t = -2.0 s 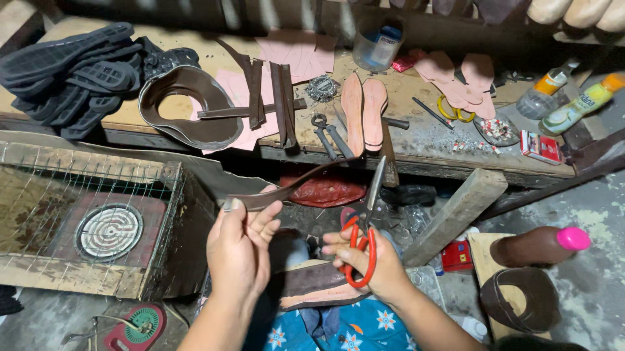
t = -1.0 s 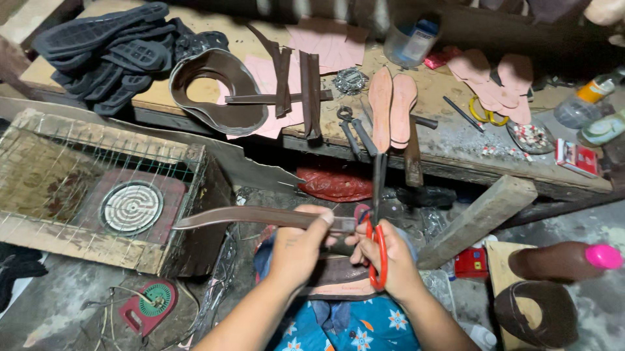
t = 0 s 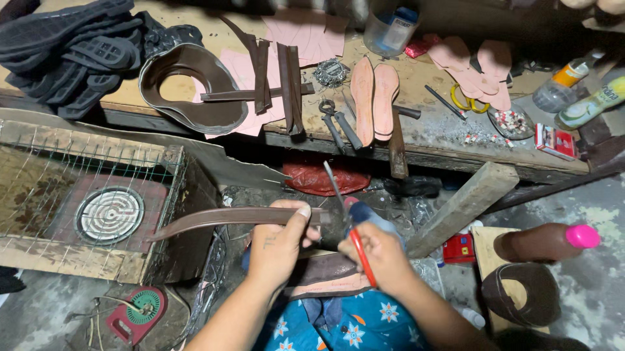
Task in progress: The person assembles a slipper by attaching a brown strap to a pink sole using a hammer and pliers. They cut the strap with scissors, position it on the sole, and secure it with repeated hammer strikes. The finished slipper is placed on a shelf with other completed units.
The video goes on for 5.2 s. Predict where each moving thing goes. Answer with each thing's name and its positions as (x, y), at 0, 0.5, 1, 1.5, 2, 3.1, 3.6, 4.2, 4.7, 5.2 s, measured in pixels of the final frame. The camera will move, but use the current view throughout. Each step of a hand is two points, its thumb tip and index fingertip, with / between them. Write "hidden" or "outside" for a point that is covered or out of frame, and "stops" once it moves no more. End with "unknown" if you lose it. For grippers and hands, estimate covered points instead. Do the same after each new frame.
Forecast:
red-handled scissors: (351, 224) (440, 125) stops
brown leather strap: (234, 215) (278, 208) (326, 218) (410, 201) (341, 245) (318, 278) (318, 283) (318, 268) (327, 250) (326, 249)
brown slipper on wooden last: (325, 275) (325, 275) (325, 275) (342, 253) (338, 273) (329, 275) (329, 273) (344, 247) (340, 261) (332, 261)
left hand: (306, 211)/(309, 208) (313, 242)/(311, 239) (346, 266)/(342, 268) (321, 272)/(335, 233) (313, 283)/(327, 256) (286, 266)/(311, 268) (290, 275)/(328, 287) (326, 276)/(327, 228) (330, 290)/(325, 244) (326, 292)/(320, 280)
right hand: (343, 243)/(352, 243) (438, 139)/(453, 138) (351, 237)/(345, 220) (422, 201)/(413, 192) (367, 259)/(358, 249) (355, 287)/(346, 277) (342, 284)/(337, 268) (332, 291)/(323, 268) (343, 250)/(335, 239) (340, 248)/(335, 242)

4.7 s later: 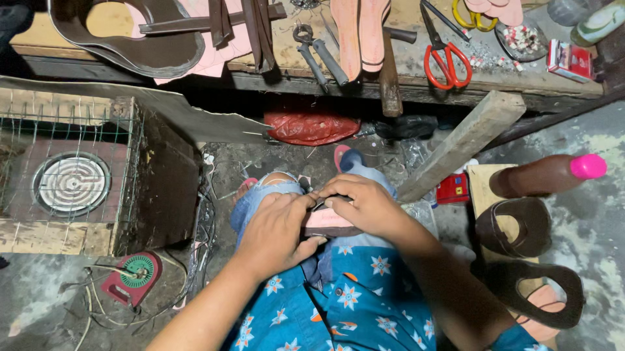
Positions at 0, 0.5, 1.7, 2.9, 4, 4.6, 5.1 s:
wooden-handled hammer: (390, 75) (390, 75) (390, 75) (390, 75) (390, 75) (390, 75) (447, 37)
left hand: (321, 243)/(313, 197) (318, 245)/(310, 234) (317, 234)/(313, 225) (312, 232)/(310, 226) (313, 227)/(307, 211) (308, 228)/(307, 216) (312, 215)/(306, 210)
right hand: (333, 201)/(324, 191) (329, 199)/(324, 194) (335, 216)/(320, 211) (336, 228)/(324, 212) (324, 234)/(321, 222) (363, 146)/(375, 134) (430, 70)/(449, 64)

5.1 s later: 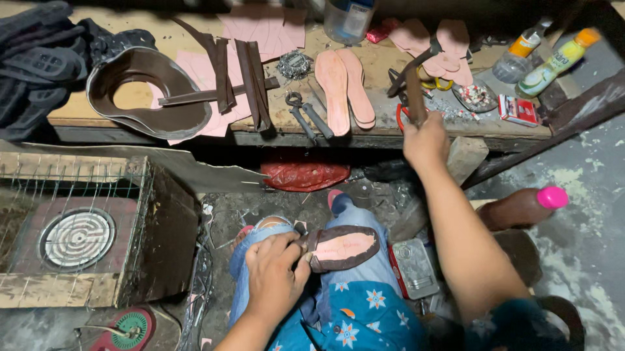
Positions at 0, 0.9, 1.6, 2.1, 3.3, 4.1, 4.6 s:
brown slipper on wooden last: (327, 250) (331, 247) (323, 248) (326, 249) (322, 241) (333, 236) (311, 255)
wooden-handled hammer: (415, 96) (341, 275) (369, 282) (345, 265) (395, 290) (385, 198) (407, 114)
left hand: (308, 258)/(302, 252) (309, 260)/(303, 250) (322, 268)/(306, 241) (322, 272)/(300, 236) (290, 237)/(278, 223) (328, 263)/(324, 216) (295, 256)/(309, 228)
right hand: (406, 122)/(422, 116) (347, 301)/(342, 260) (359, 293)/(356, 269) (359, 290)/(355, 261) (370, 296)/(372, 277) (384, 226)/(395, 192) (405, 137)/(418, 113)

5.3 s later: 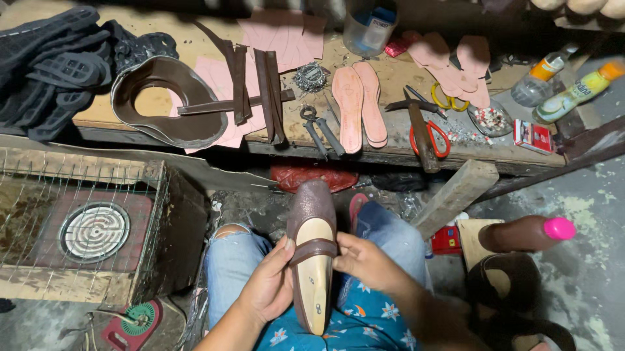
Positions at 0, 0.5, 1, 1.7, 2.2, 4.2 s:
brown leather strap: (314, 249) (316, 234) (335, 254) (332, 256) (315, 247) hidden
brown slipper on wooden last: (312, 253) (311, 237) (313, 239) (311, 243) (298, 235) hidden
left hand: (289, 240)/(308, 231) (295, 234)/(296, 203) (291, 220)/(280, 193) (255, 211)/(271, 197) (238, 201)/(254, 186) (281, 172)/(275, 151)
right hand: (334, 261)/(319, 240) (350, 268)/(335, 242) (362, 245)/(338, 261) (367, 252)/(330, 260) (360, 252)/(324, 247) outside

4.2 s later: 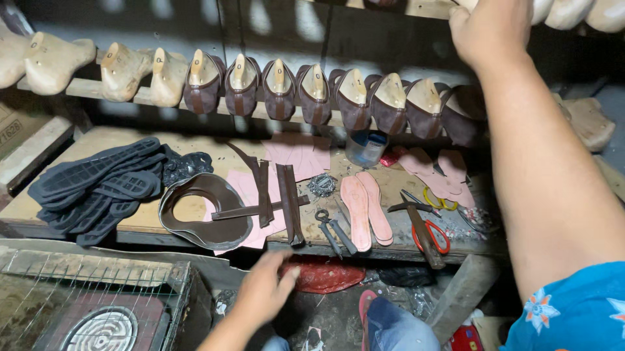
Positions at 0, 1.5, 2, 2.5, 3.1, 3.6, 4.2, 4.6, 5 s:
bare wooden shoe last: (466, 5) hidden hidden hidden (420, 81) (344, 329) (349, 347) (350, 349) outside
left hand: (296, 270)/(290, 249) (360, 233)/(362, 191) unknown

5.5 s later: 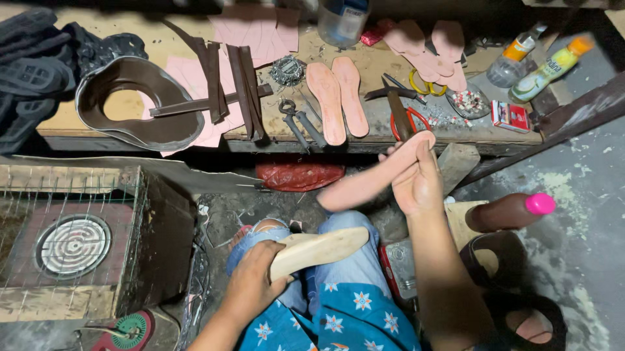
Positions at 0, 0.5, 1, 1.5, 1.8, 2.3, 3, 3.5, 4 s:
bare wooden shoe last: (317, 250) (308, 241) (302, 244) (300, 245) (305, 247) (316, 237) (289, 231) (280, 229) (283, 229)
pink insole: (376, 175) (312, 215) (311, 238) (309, 239) (311, 239) (314, 250) (293, 246) (284, 243) (287, 243)
left hand: (289, 281)/(284, 246) (293, 256)/(286, 224) (294, 261)/(289, 224) (296, 260)/(289, 222) (290, 249)/(284, 227) (274, 265)/(274, 242) (243, 267)/(242, 245) (238, 269)/(234, 243) (241, 268)/(237, 242)
right hand: (423, 145)/(411, 138) (313, 223)/(315, 199) (310, 257)/(292, 223) (304, 260)/(289, 227) (301, 265)/(287, 230) (372, 249)/(371, 232) (347, 245)/(347, 234) (336, 239)/(335, 229) (340, 235)/(340, 226)

